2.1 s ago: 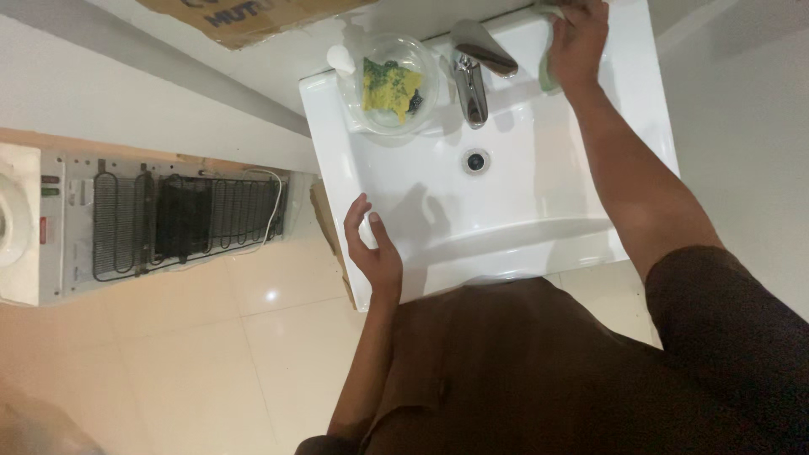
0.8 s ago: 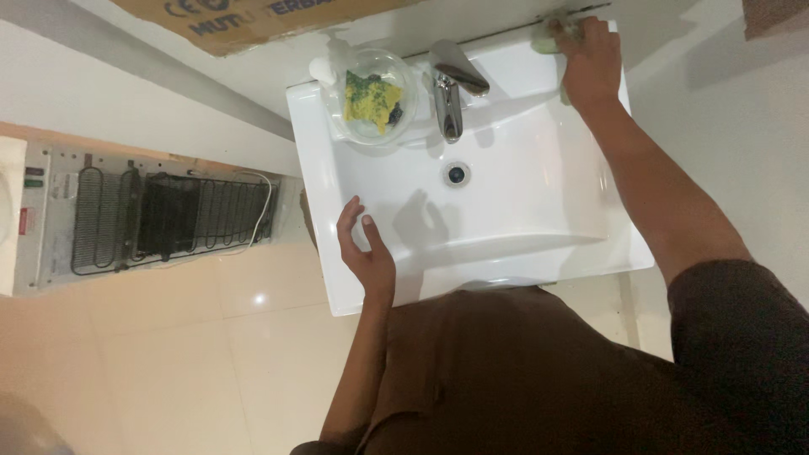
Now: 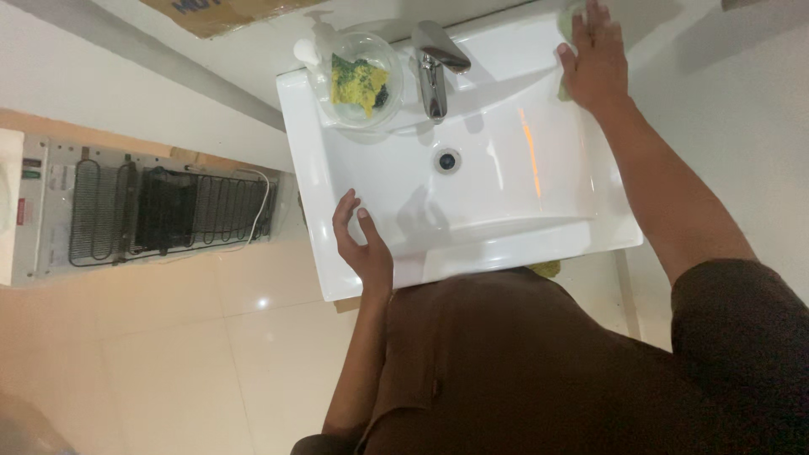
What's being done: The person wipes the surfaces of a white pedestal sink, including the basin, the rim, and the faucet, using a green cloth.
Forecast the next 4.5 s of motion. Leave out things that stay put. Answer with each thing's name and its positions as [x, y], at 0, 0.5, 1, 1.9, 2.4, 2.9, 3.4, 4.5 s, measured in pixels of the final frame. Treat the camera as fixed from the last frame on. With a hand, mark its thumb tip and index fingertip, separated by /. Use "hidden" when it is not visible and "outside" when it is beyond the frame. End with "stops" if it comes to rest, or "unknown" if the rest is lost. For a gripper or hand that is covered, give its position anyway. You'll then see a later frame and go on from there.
green cloth: [571, 33] [577, 88] [589, 145] [588, 189] [556, 187] [497, 196] [447, 226] [484, 218]
left hand: [361, 212]/[351, 193] [372, 223]/[365, 205] [375, 231]/[370, 216] [360, 246]/[350, 229] [340, 256]/[330, 241] [330, 256]/[323, 244] [330, 256]/[322, 245] [359, 243]/[348, 226]
right hand: [561, 47]/[580, 11] [569, 109]/[585, 73] [580, 172]/[594, 136] [559, 213]/[565, 192] [522, 190]/[546, 198] [464, 201]/[491, 206] [404, 223]/[428, 226] [475, 219]/[481, 218]

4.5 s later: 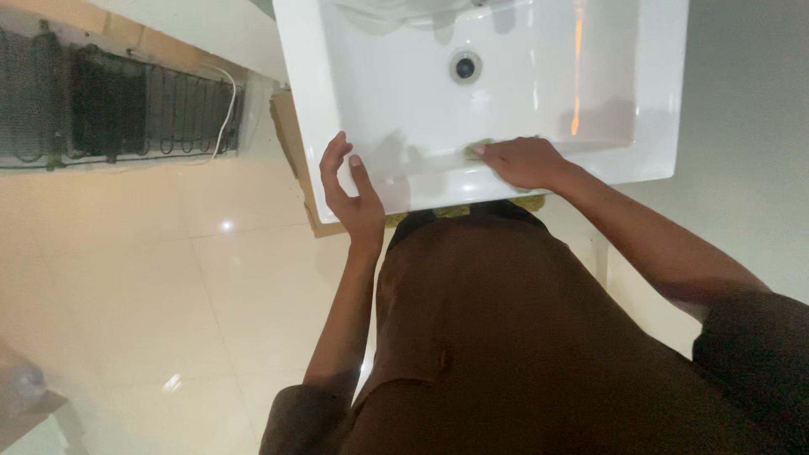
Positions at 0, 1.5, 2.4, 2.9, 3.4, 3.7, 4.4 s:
green cloth: [490, 153] outside [541, 16] [502, 27] [461, 35] [438, 64] [483, 136]
left hand: [354, 159]/[343, 137] [340, 124]/[327, 102] [350, 107]/[337, 82] [343, 111]/[332, 90] [344, 108]/[331, 85] [343, 111]/[333, 88] [342, 117]/[334, 95]
right hand: [482, 152]/[485, 153] [586, 55]/[591, 18] [516, 56]/[533, 10] [516, 57]/[499, 30] [478, 53]/[456, 25] [442, 81]/[416, 55] [499, 149]/[479, 154]

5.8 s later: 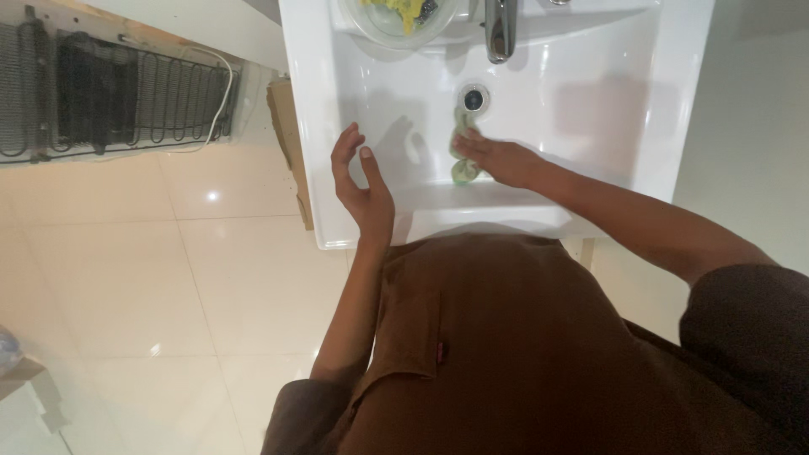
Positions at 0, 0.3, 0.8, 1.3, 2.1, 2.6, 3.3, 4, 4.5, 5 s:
green cloth: [463, 148] [437, 125] [423, 74] [493, 69] [480, 139] [392, 114] [416, 174] [527, 65] [420, 161] [438, 76]
right hand: [486, 161]/[453, 142] [458, 142]/[428, 122] [432, 95]/[423, 75] [505, 72]/[514, 52] [486, 156]/[478, 150] [405, 131]/[394, 126] [437, 184]/[419, 185] [544, 87]/[525, 79] [435, 177]/[422, 168] [452, 100]/[433, 89]

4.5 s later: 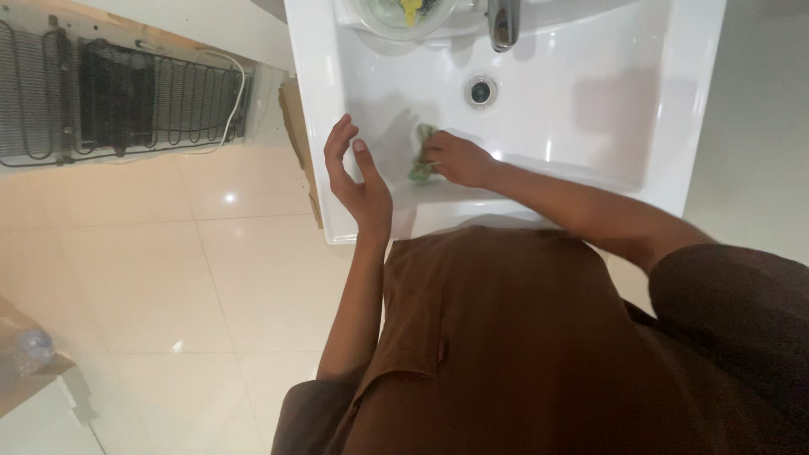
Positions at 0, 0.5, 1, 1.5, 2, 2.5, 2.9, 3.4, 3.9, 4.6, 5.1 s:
green cloth: [422, 153] [439, 67] [514, 108] [471, 54] [463, 146] [506, 62] [435, 80] [482, 145] [544, 85] [575, 71] [523, 115]
right hand: [437, 169]/[424, 160] [453, 90]/[435, 80] [532, 121]/[515, 124] [483, 68]/[474, 53] [475, 152]/[462, 155] [516, 65]/[506, 63] [438, 109]/[429, 80] [499, 167]/[482, 158] [561, 104]/[550, 97] [588, 69]/[581, 50] [556, 138]/[518, 112]

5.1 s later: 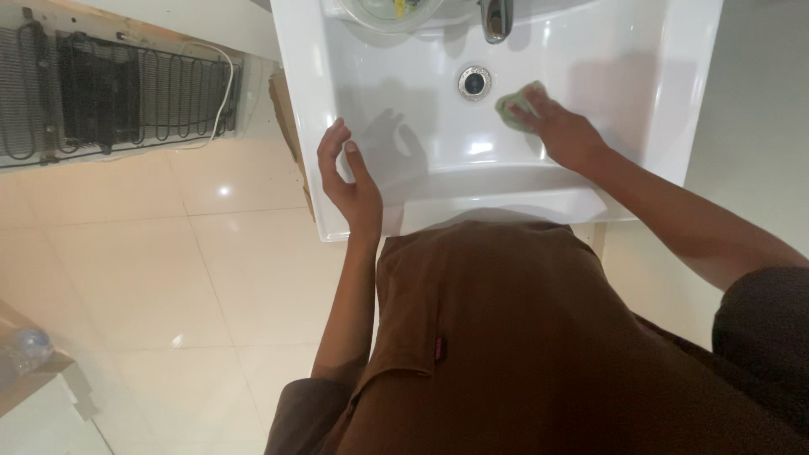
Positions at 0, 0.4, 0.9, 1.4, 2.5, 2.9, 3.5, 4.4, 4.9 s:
green cloth: [518, 107] [453, 130] [460, 59] [508, 86] [451, 49] [514, 65] [454, 127] [478, 170] [550, 190]
left hand: [349, 143]/[348, 128] [350, 142]/[348, 127] [339, 148]/[337, 132] [347, 144]/[345, 127] [333, 146]/[332, 131] [335, 153]/[333, 137] [335, 169]/[333, 154] [355, 159]/[356, 142] [342, 175]/[342, 158]
right hand: [552, 130]/[513, 105] [483, 145]/[446, 134] [478, 77]/[459, 60] [511, 114]/[510, 103] [475, 65]/[463, 58] [524, 82]/[518, 74] [449, 141]/[464, 134] [477, 189]/[479, 184] [559, 213]/[553, 206]

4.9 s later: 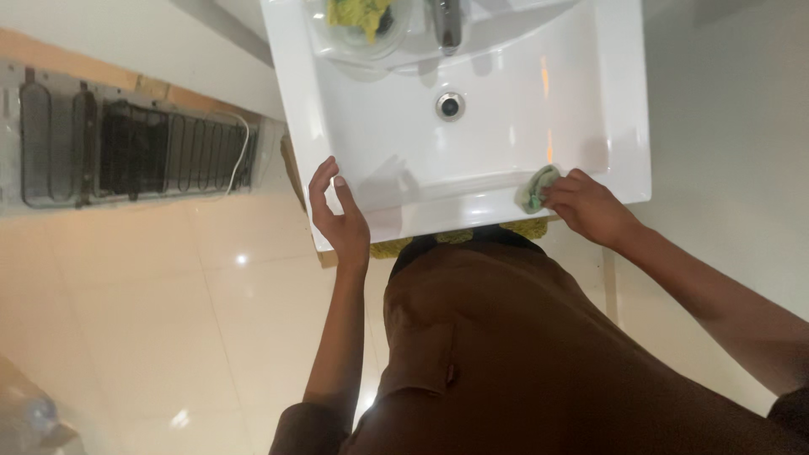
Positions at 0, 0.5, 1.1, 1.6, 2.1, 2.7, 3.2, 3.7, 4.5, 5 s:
green cloth: [537, 190] [452, 216] [337, 206] [270, 74] [310, 143] [352, 214] [462, 203] [587, 180] [585, 41] hidden
left hand: [337, 180]/[337, 166] [310, 204]/[306, 192] [252, 209]/[249, 196] [230, 185]/[228, 173] [224, 184]/[216, 172] [254, 173]/[251, 160] [311, 168]/[311, 154] [341, 163]/[342, 150] [350, 159]/[351, 145] [316, 159]/[313, 144]
right hand: [549, 210]/[542, 205] [468, 232]/[450, 225] [358, 220]/[338, 216] [281, 91]/[266, 83] [282, 80]/[275, 76] [374, 230]/[356, 230] [474, 226]/[458, 218] [586, 201]/[581, 191] [587, 63]/[583, 62] [571, 32]/[571, 28]

